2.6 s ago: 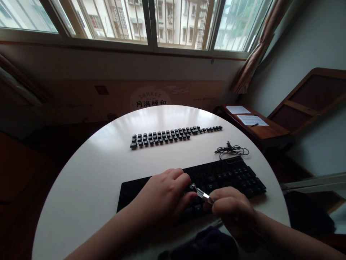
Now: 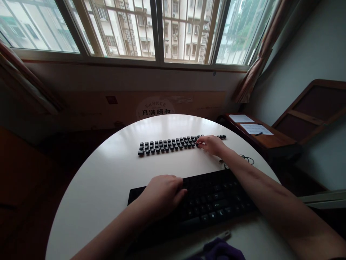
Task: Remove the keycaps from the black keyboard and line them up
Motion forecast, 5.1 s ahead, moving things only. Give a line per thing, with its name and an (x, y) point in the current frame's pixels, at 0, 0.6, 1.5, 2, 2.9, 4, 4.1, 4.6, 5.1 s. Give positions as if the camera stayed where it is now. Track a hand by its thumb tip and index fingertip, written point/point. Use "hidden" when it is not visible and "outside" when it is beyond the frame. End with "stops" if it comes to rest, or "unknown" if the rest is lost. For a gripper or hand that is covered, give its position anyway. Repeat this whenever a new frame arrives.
wire keycap puller: (215, 150) (217, 150) (247, 163) (240, 177) (232, 184) (232, 205) (232, 207) (230, 208) (239, 202)
left hand: (184, 191)/(178, 197) (185, 191)/(179, 197) (184, 192)/(179, 197) (189, 195)/(192, 181) (191, 209)/(194, 181) (201, 200)/(196, 188) (201, 199)/(198, 191) (196, 193)/(196, 194) (200, 198)/(197, 195)
right hand: (199, 145)/(197, 144) (199, 145)/(197, 143) (252, 148)/(229, 159) (226, 173)/(225, 175) (221, 181)/(221, 188) (222, 203)/(218, 209) (222, 205)/(217, 211) (219, 202)/(216, 208) (226, 193)/(216, 189)

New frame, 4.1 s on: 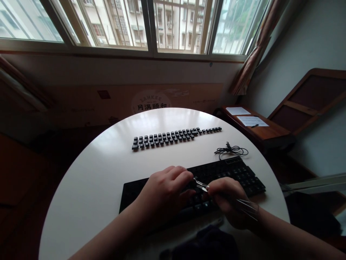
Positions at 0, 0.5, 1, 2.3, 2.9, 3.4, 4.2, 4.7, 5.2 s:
wire keycap puller: (223, 196) (221, 197) (229, 191) (216, 142) (215, 143) (214, 142) (227, 131) (240, 156) (238, 165)
black keycap: (193, 181) (191, 181) (193, 182) (199, 136) stops
left hand: (193, 190)/(191, 182) (188, 185)/(188, 185) (191, 189)/(189, 187) (177, 187)/(180, 164) (177, 186)/(181, 168) (178, 186)/(181, 174) (176, 188)/(181, 176) (168, 172)/(167, 167) (171, 171)/(169, 173)
right hand: (214, 195)/(209, 200) (211, 192)/(207, 197) (217, 183)/(207, 179) (201, 140)/(199, 138) (200, 138)/(198, 137) (199, 137)/(196, 136) (215, 113)/(210, 117) (233, 156)/(228, 154) (228, 161)/(227, 165)

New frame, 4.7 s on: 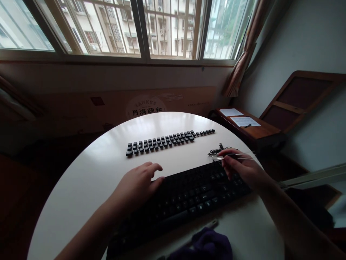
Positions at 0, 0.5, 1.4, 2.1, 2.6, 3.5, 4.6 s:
wire keycap puller: (231, 157) (231, 167) (229, 168) (220, 193) (217, 210) (221, 216) (214, 141)
black keycap: hidden hidden (213, 176) (198, 180) (193, 193) (198, 204) (198, 135)
left hand: (163, 178)/(162, 172) (166, 177)/(164, 179) (167, 177)/(164, 179) (185, 190)/(176, 190) (194, 197)/(189, 201) (203, 213)/(195, 218) (183, 198)/(184, 175)
right hand: (225, 158)/(220, 157) (221, 163)/(220, 167) (219, 168)/(219, 174) (222, 199)/(216, 200) (216, 219)/(209, 219) (206, 212)/(201, 208) (199, 139)/(198, 138)

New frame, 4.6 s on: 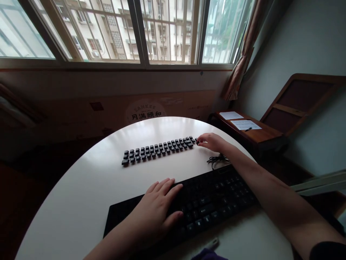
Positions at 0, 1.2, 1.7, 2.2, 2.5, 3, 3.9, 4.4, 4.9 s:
wire keycap puller: (214, 148) (212, 149) (215, 145) (248, 157) (243, 172) (236, 172) (237, 176) (242, 181) (224, 252)
black keycap: hidden hidden hidden hidden hidden hidden (222, 184) (222, 183) (192, 220)
left hand: (181, 214)/(183, 186) (182, 213)/(182, 185) (182, 213)/(182, 185) (182, 214)/(182, 185) (182, 212)/(182, 185) (183, 212)/(182, 185) (182, 212)/(183, 185) (181, 212)/(182, 184) (192, 225)/(187, 228)
right hand: (199, 145)/(197, 144) (196, 144)/(195, 144) (200, 135)/(199, 137) (253, 142)/(232, 153) (233, 171)/(230, 173) (225, 170)/(225, 174) (227, 176)/(225, 182) (234, 178)/(231, 181) outside

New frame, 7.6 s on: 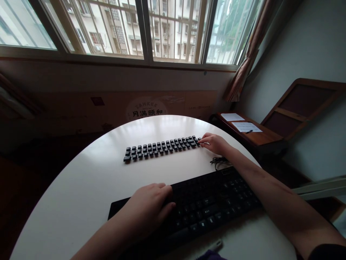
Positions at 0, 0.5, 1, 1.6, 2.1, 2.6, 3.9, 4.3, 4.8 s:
wire keycap puller: (215, 149) (216, 148) (217, 149) (236, 131) (250, 173) (244, 173) (251, 174) (246, 199) (197, 205)
black keycap: hidden hidden hidden hidden hidden hidden (230, 179) (212, 182) (163, 183)
left hand: (172, 204)/(168, 207) (172, 204)/(169, 206) (173, 204)/(169, 206) (173, 203)/(169, 206) (173, 202)/(169, 205) (173, 201)/(169, 204) (173, 199)/(169, 202) (177, 200)/(172, 201) (167, 188)/(168, 192)
right hand: (201, 144)/(199, 144) (205, 143)/(202, 143) (203, 143)/(201, 142) (227, 118)/(218, 121) (240, 170)/(233, 172) (234, 168)/(233, 176) (243, 166)/(242, 174) (234, 195)/(226, 196) (185, 210)/(178, 209)

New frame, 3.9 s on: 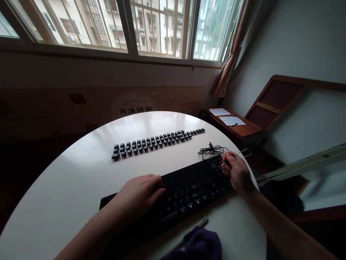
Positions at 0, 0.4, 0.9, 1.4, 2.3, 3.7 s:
wire keycap puller: (231, 160) (224, 180) (180, 187) (169, 154) (208, 122) (205, 133)
black keycap: (214, 167) (197, 169) (149, 173) (150, 150) (188, 125) (193, 135)
left hand: (162, 189)/(159, 193) (166, 189)/(162, 191) (155, 177)/(156, 182) (153, 172)/(154, 183) (165, 176)/(166, 180) (168, 187)/(167, 194)
right hand: (224, 154)/(225, 161) (215, 178)/(209, 180) (169, 192)/(163, 192) (160, 152)/(152, 154) (190, 129)/(186, 128) (195, 138)/(193, 136)

